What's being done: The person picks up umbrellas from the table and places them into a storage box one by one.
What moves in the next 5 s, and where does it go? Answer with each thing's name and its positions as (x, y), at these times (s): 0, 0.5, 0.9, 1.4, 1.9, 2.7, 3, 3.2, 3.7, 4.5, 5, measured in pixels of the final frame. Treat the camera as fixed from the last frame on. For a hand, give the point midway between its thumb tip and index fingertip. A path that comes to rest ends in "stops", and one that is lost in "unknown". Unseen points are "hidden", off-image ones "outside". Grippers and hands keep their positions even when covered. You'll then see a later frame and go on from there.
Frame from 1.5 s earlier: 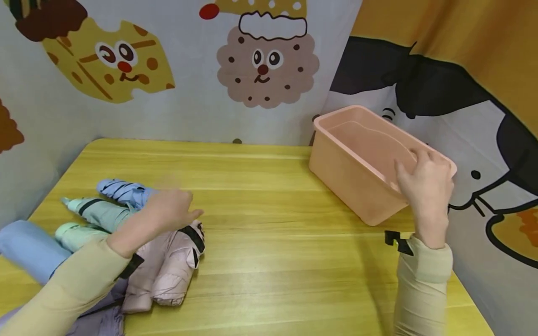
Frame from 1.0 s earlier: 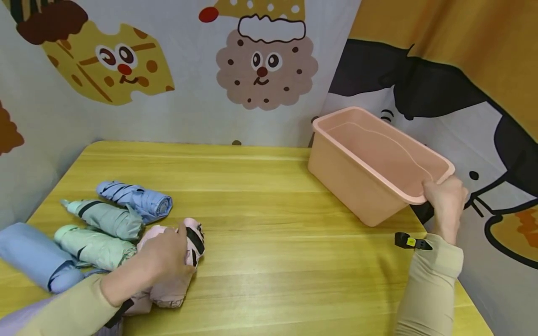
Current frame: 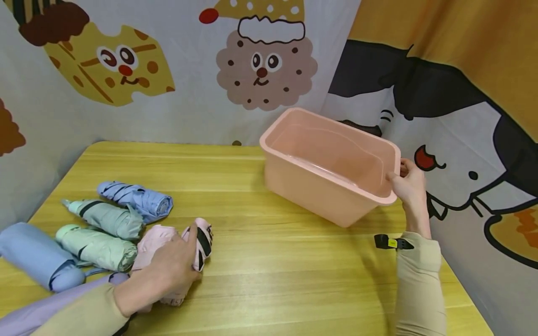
pink plastic storage box: (327, 167) (299, 174) (285, 180) (283, 183) (283, 183) (273, 184) (269, 185) stops
pink folded umbrella with black stripes: (187, 260) (187, 261) (188, 260) (191, 260) (214, 264) (268, 203) (281, 173) (289, 163) (301, 158) (290, 184) (287, 190)
left hand: (199, 249) (199, 250) (198, 249) (201, 251) (229, 261) (275, 205) (286, 172) (297, 162) (308, 163) (300, 191) (297, 194)
right hand: (396, 165) (367, 162) (352, 163) (349, 164) (349, 163) (341, 164) (339, 165) stops

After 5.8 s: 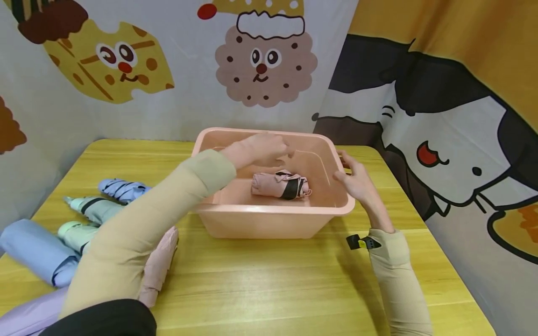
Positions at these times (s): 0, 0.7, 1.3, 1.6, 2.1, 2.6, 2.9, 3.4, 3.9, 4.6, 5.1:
plain pale pink folded umbrella: (160, 265) (160, 265) (160, 265) (160, 265) (154, 263) (157, 261) (157, 257) (149, 234) (141, 204) (150, 169) (188, 152)
left hand: (288, 161) (242, 145) (168, 204) (164, 231) (177, 240) (170, 244) (170, 238) (159, 211) (156, 188) (179, 168) (217, 153)

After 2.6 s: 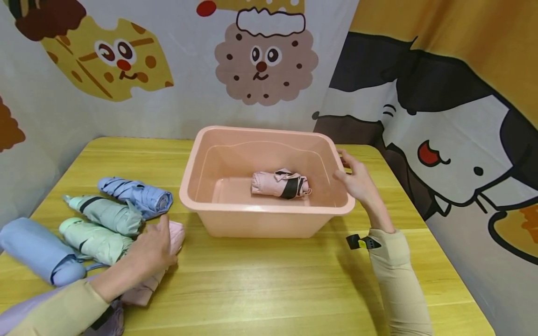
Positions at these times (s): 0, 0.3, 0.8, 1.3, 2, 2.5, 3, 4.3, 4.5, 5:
plain pale pink folded umbrella: (154, 262) (154, 258) (147, 235) (138, 205) (148, 171) (186, 153) (216, 142) (292, 163) (296, 168) (297, 180)
left hand: (169, 243) (169, 237) (158, 210) (155, 187) (178, 167) (216, 152) (243, 148) (307, 175) (310, 182) (303, 198)

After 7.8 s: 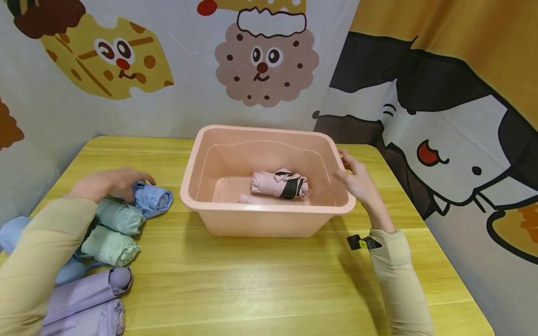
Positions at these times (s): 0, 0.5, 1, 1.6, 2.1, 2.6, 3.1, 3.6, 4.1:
blue folded umbrella with black stripes: (141, 196) (142, 196) (144, 194) (142, 183) (137, 161) (132, 142) (136, 128) (165, 125) (203, 126)
left hand: (142, 193) (146, 195) (148, 193) (150, 183) (146, 167) (142, 152) (148, 137) (178, 134) (213, 131)

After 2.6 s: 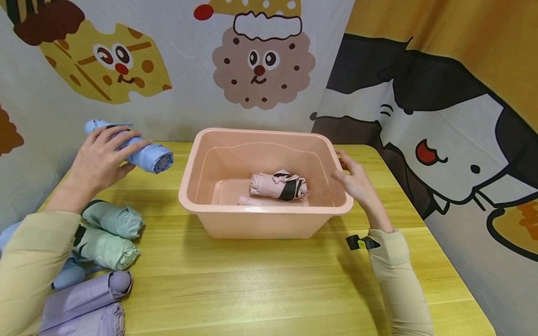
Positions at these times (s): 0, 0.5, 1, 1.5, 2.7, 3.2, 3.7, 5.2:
blue folded umbrella with black stripes: (130, 146) (134, 132) (162, 128) (199, 129) (276, 147) (296, 164) (307, 174) (305, 186)
left hand: (141, 155) (147, 141) (176, 137) (210, 134) (282, 154) (302, 172) (317, 182) (306, 159)

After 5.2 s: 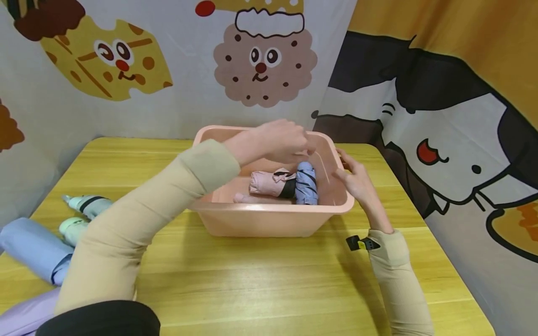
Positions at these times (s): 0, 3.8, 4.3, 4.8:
gray-teal folded umbrella with black band: (92, 206) hidden hidden (128, 189)

